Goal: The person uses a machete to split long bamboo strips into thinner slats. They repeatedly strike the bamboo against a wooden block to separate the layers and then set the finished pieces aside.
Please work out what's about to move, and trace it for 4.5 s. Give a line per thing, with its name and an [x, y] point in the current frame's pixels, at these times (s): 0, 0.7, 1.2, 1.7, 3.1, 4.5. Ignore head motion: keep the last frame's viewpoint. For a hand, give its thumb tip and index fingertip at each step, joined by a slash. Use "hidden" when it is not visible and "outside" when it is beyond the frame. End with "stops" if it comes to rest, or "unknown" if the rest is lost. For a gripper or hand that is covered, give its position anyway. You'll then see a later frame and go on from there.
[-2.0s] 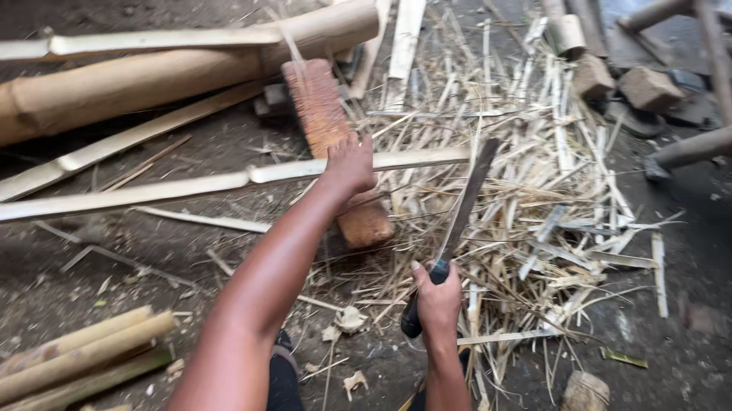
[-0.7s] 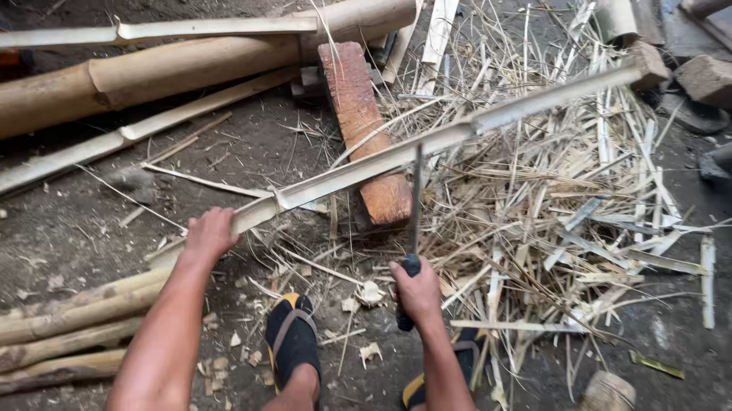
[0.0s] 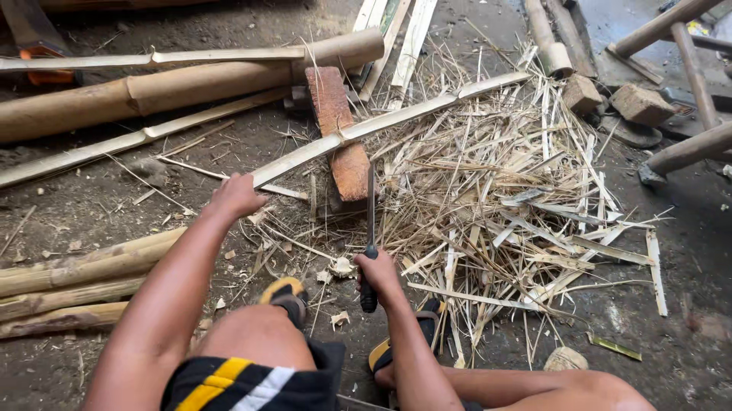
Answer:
machete with dark handle: [371, 234] [359, 212] [320, 229] [352, 184] [334, 203] [369, 170]
long split bamboo slat: [372, 126] [389, 148] [373, 151] [363, 149] [353, 168] [292, 181]
left hand: [266, 200]/[252, 181] [301, 256]/[288, 244] [280, 265]/[274, 258] [262, 268]/[257, 259] [239, 283]/[226, 274] [218, 264]/[193, 238]
right hand: [355, 259]/[360, 263] [376, 260]/[382, 250] [367, 249]/[363, 239] [377, 231]/[383, 224] [361, 245]/[364, 234] [391, 215]/[398, 208]

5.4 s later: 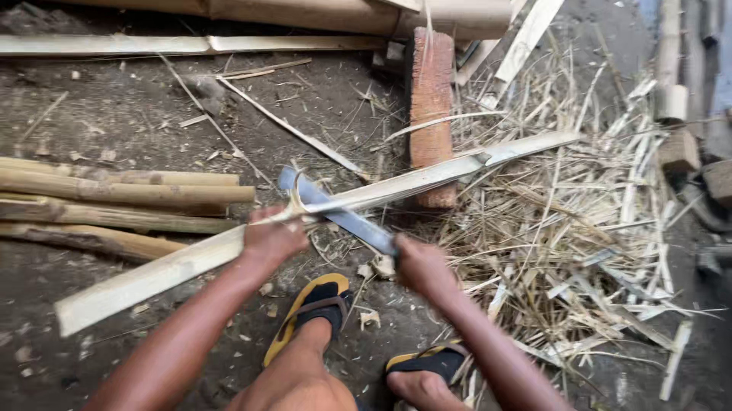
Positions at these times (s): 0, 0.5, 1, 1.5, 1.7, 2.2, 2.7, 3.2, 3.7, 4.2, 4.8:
machete with dark handle: [350, 220] [442, 180] [445, 190] [442, 187] [370, 208] [466, 174] [431, 200] [417, 214] [424, 219] [434, 257] [478, 255]
long split bamboo slat: [326, 208] [287, 208] [289, 218] [299, 218] [292, 222] [260, 205] [274, 214] [253, 220] [327, 213] stops
thin bamboo strip with node stubs: hidden hidden [305, 191] [305, 191] [307, 212] [258, 184] [232, 139] [240, 199] [276, 201] [383, 173] [501, 213]
left hand: [279, 244]/[280, 233] [252, 242]/[244, 229] [228, 262]/[223, 249] [308, 225]/[302, 217] [295, 223]/[285, 218] [232, 231]/[216, 226] [307, 207]/[308, 207] [251, 233]/[244, 229] [300, 208]/[292, 191] [346, 173]/[345, 167] [424, 208]/[433, 208]
right hand: [424, 248]/[422, 243] [444, 251]/[444, 243] [461, 242]/[464, 231] [442, 245]/[451, 237] [435, 241]/[434, 231] [457, 235]/[471, 225] [441, 245]/[445, 242] [473, 245]/[478, 238] [420, 260]/[430, 258] [415, 283]/[416, 278] [440, 288]/[447, 287]

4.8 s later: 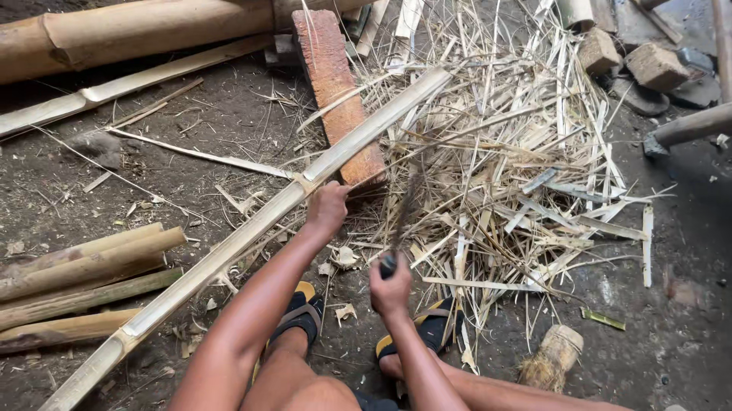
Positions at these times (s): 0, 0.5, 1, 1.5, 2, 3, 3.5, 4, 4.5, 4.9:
machete with dark handle: [400, 223] [395, 250] [426, 228] [408, 219] [416, 202] [422, 155] [446, 202] [390, 192] [305, 214] [292, 228]
long split bamboo slat: [257, 226] [257, 226] [251, 232] [339, 162] [337, 135] [385, 130] [425, 104] [403, 129] [395, 132] [379, 142]
thin bamboo strip with node stubs: [366, 180] [496, 128] hidden hidden hidden hidden hidden hidden hidden hidden
left hand: [338, 195]/[349, 190] [421, 185]/[438, 170] [236, 259]/[225, 237] [328, 193]/[312, 161] [243, 215]/[230, 203] [271, 250]/[258, 242] [285, 215]/[279, 211] [288, 238]/[279, 229] [274, 254]/[269, 245] [258, 268]/[252, 260]
right hand: [373, 267]/[381, 264] [378, 265]/[380, 265] [399, 261]/[403, 264] [386, 255]/[397, 258] [394, 233]/[402, 238] [413, 186]/[424, 184] [418, 217]/[424, 222] [380, 242]/[392, 235] [364, 236]/[359, 226] [352, 241]/[353, 237]

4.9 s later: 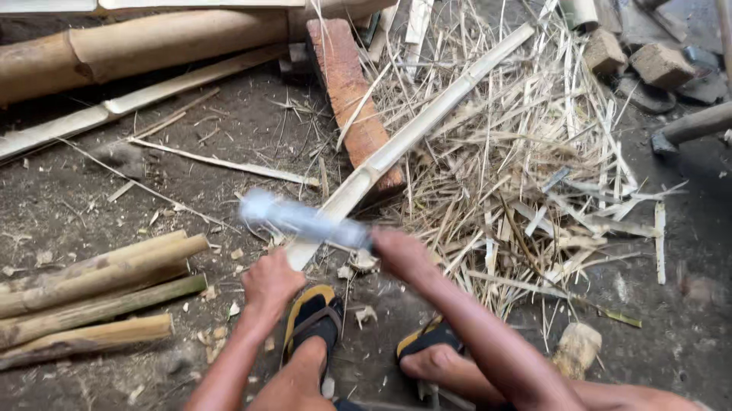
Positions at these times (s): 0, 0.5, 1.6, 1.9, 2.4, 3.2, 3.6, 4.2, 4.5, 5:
machete with dark handle: [323, 227] [362, 204] [365, 174] [386, 165] [314, 233] [390, 164] [349, 184] [341, 191] [332, 194] [373, 155]
long split bamboo slat: [400, 144] [384, 158] [373, 147] [376, 155] [353, 195] [309, 209] [277, 225] [244, 259] [240, 268] [266, 245]
left hand: [291, 265]/[284, 258] [285, 271]/[271, 261] [261, 296]/[245, 282] [275, 288]/[239, 264] [284, 279]/[272, 271] [259, 278]/[231, 249] [257, 255]/[244, 251] [208, 306]/[195, 299] [196, 308]/[193, 311] [245, 284]/[225, 269]
right hand: [381, 239]/[381, 235] [391, 245]/[393, 233] [400, 223]/[401, 205] [417, 219]/[424, 196] [382, 251]/[383, 244] [418, 222]/[424, 211] [382, 235]/[384, 223] [384, 230]/[384, 219] [375, 243]/[377, 228] [407, 210]/[413, 197]

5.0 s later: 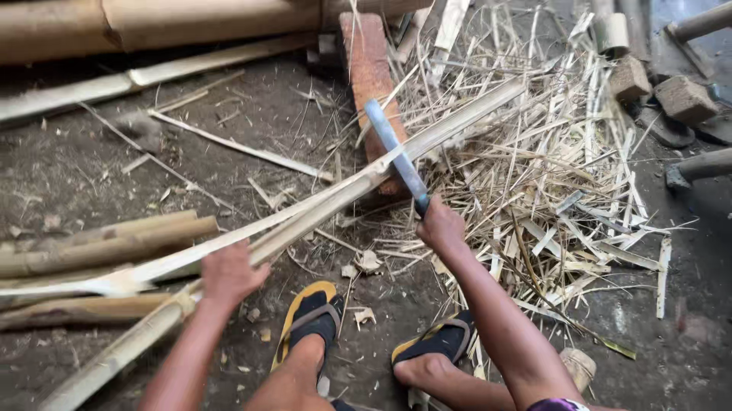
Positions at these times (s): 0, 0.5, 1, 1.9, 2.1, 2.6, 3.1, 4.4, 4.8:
machete with dark handle: [400, 161] [346, 205] [436, 161] [432, 175] [433, 198] [400, 239] [403, 233] [425, 251] [416, 223]
long split bamboo slat: [286, 234] [270, 246] [249, 249] [235, 268] [224, 280] [279, 232] stops
thin peeled bamboo strip: [234, 236] [239, 248] [221, 256] [205, 275] [206, 272] [228, 235] [225, 235] [512, 160] hidden
left hand: [257, 269]/[239, 252] [263, 272]/[255, 253] [195, 297]/[194, 285] [228, 284]/[222, 272] [229, 287]/[222, 272] [274, 214]/[261, 200] [225, 239]/[228, 237] [474, 200]/[498, 194] [268, 248]/[268, 238]
right hand: [426, 221]/[433, 209] [415, 238]/[408, 226] [434, 223]/[443, 213] [461, 228]/[467, 220] [477, 234]/[480, 224] [384, 270]/[392, 267] [382, 276]/[390, 276] [401, 280]/[404, 280] [404, 270]/[413, 264]

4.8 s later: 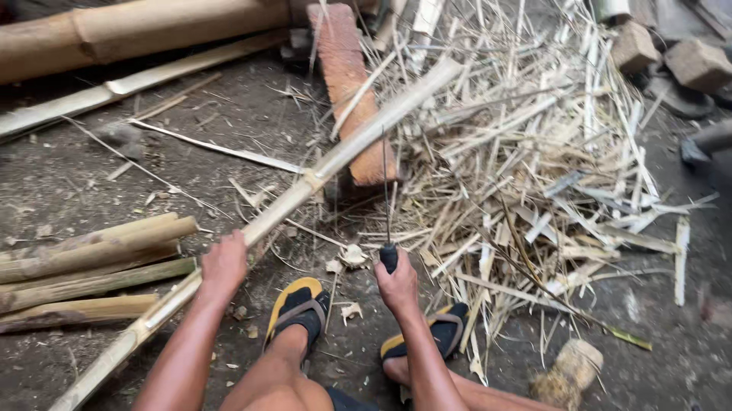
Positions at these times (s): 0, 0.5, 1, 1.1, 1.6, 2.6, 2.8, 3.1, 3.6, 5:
machete with dark handle: [387, 211] [387, 189] [341, 172] [340, 171] [308, 216] [380, 166] [315, 220] [387, 172] [350, 190] [312, 198]
long split bamboo slat: [252, 232] [271, 226] [244, 247] [249, 237] [260, 244] [255, 247] [266, 244] [257, 251] [343, 167] [332, 167]
left hand: [240, 251]/[240, 241] [253, 262]/[233, 239] [215, 276]/[201, 275] [217, 279]/[202, 274] [220, 278]/[213, 272] [217, 289]/[210, 285] [227, 284]/[222, 276] [202, 301]/[201, 294] [260, 259]/[225, 210] [209, 285]/[197, 277]
right hand: [377, 261]/[388, 254] [390, 245]/[403, 241] [374, 238]/[372, 223] [373, 240]/[371, 226] [374, 244]/[369, 225] [389, 233]/[391, 217] [372, 255]/[365, 236] [397, 233]/[402, 221] [365, 248]/[378, 235] [352, 251]/[351, 238]

